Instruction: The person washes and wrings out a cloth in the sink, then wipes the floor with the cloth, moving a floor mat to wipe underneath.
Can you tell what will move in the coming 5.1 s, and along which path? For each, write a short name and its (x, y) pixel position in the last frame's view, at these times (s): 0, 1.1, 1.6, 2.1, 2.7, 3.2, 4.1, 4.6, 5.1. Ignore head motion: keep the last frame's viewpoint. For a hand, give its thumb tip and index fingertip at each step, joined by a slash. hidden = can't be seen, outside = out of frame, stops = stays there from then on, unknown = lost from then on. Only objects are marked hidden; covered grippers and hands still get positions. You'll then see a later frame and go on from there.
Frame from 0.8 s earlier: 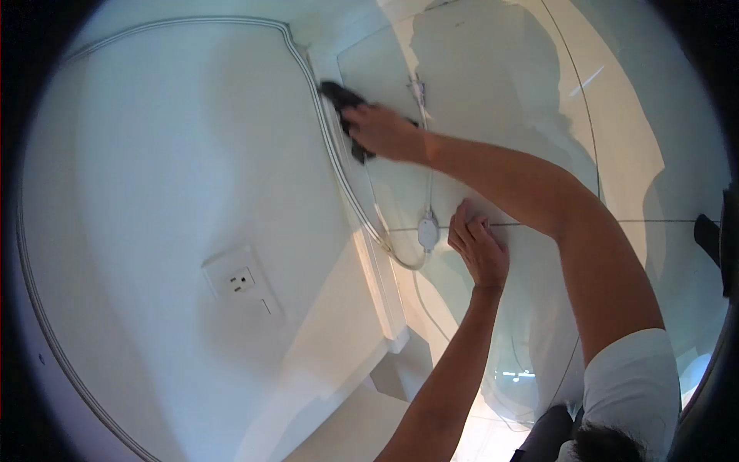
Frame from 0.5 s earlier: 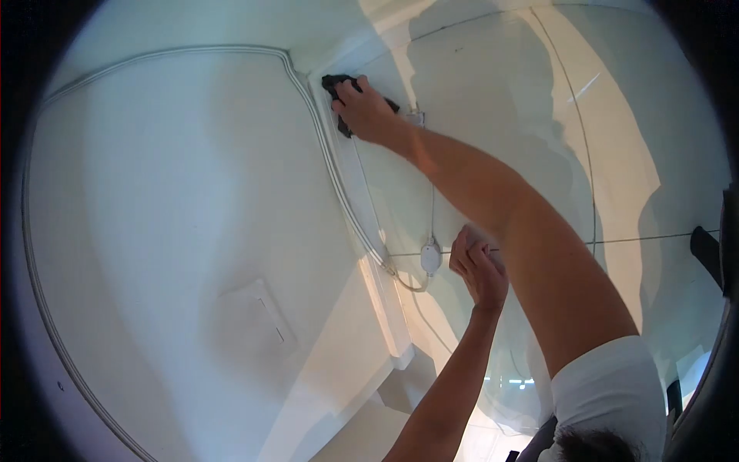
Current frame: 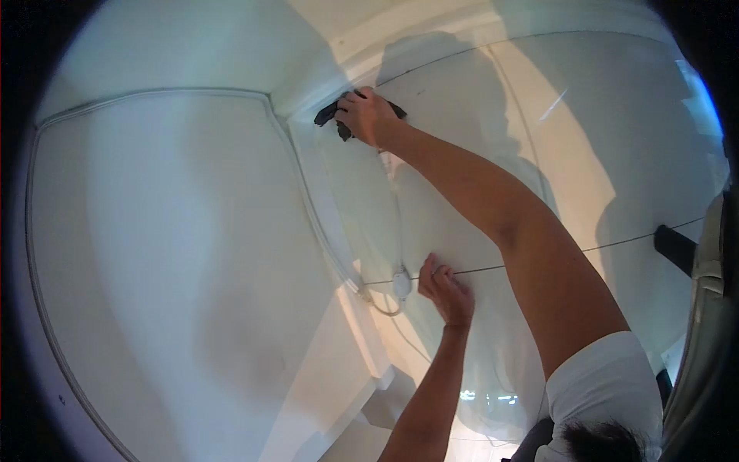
dark cleaning cloth: (352, 112) (292, 92) (334, 155) (574, 42) (657, 52) (430, 101) (579, 284) (678, 181) (659, 322)
right hand: (354, 123)/(341, 116) (292, 107)/(282, 101) (329, 170)/(315, 156) (573, 55)/(574, 37) unknown

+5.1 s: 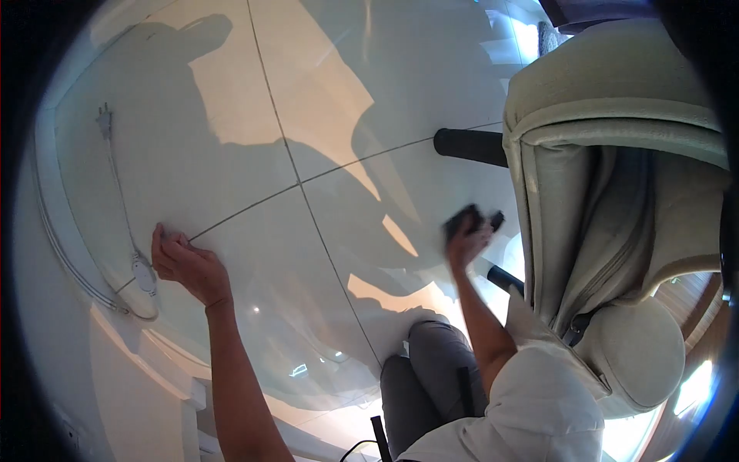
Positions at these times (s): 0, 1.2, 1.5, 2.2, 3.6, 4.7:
dark cleaning cloth: (469, 226) (388, 178) (459, 59) (223, 174) (392, 265) (184, 402)
left hand: (180, 243)/(179, 235) (179, 244)/(177, 235) (180, 244)/(178, 236) (183, 247)/(178, 236) (275, 326)/(275, 326) (346, 382)/(342, 383)
right hand: (464, 215)/(486, 215) (384, 192)/(391, 165) (435, 44)/(454, 40) (244, 193)/(211, 180) (394, 285)/(388, 273) (194, 417)/(189, 410)

